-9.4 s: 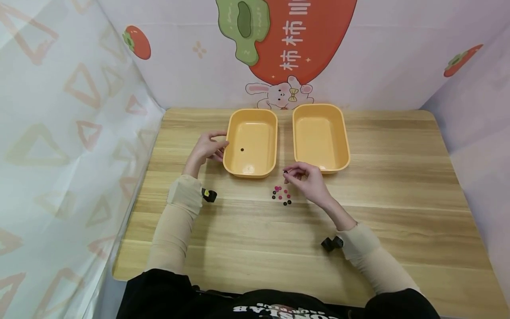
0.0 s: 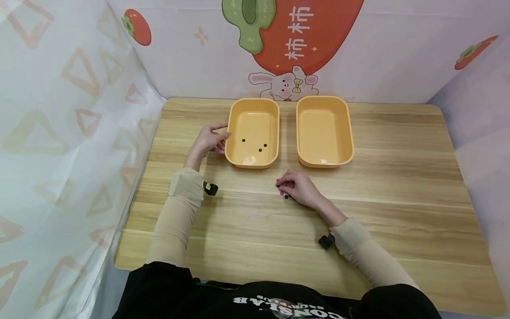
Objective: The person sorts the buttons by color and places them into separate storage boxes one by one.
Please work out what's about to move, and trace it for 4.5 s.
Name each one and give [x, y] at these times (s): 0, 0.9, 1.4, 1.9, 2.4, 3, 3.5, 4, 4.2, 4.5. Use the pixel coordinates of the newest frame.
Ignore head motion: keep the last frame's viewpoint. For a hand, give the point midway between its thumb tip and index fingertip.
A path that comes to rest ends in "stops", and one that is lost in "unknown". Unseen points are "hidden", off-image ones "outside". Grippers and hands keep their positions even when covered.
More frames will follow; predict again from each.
small black button: [278, 186] [281, 183] [283, 172] [279, 156] [273, 150] [269, 147] [265, 144] stops
right hand: [278, 188] [282, 184] [283, 173] [279, 157] [272, 150] [265, 140] [274, 150] [293, 181] [293, 192] [291, 197]

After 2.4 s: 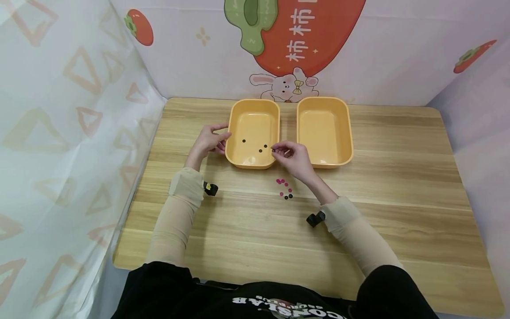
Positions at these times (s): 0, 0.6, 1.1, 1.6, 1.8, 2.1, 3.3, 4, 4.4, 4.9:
small black button: [290, 196] [290, 196] [290, 196] [290, 196] [290, 196] [291, 196] [294, 191] [300, 176] [296, 159] [281, 148]
right hand: [272, 151] [265, 140] [275, 150] [293, 182] [293, 192] [291, 198] [293, 193] [299, 179] [295, 162] [279, 150]

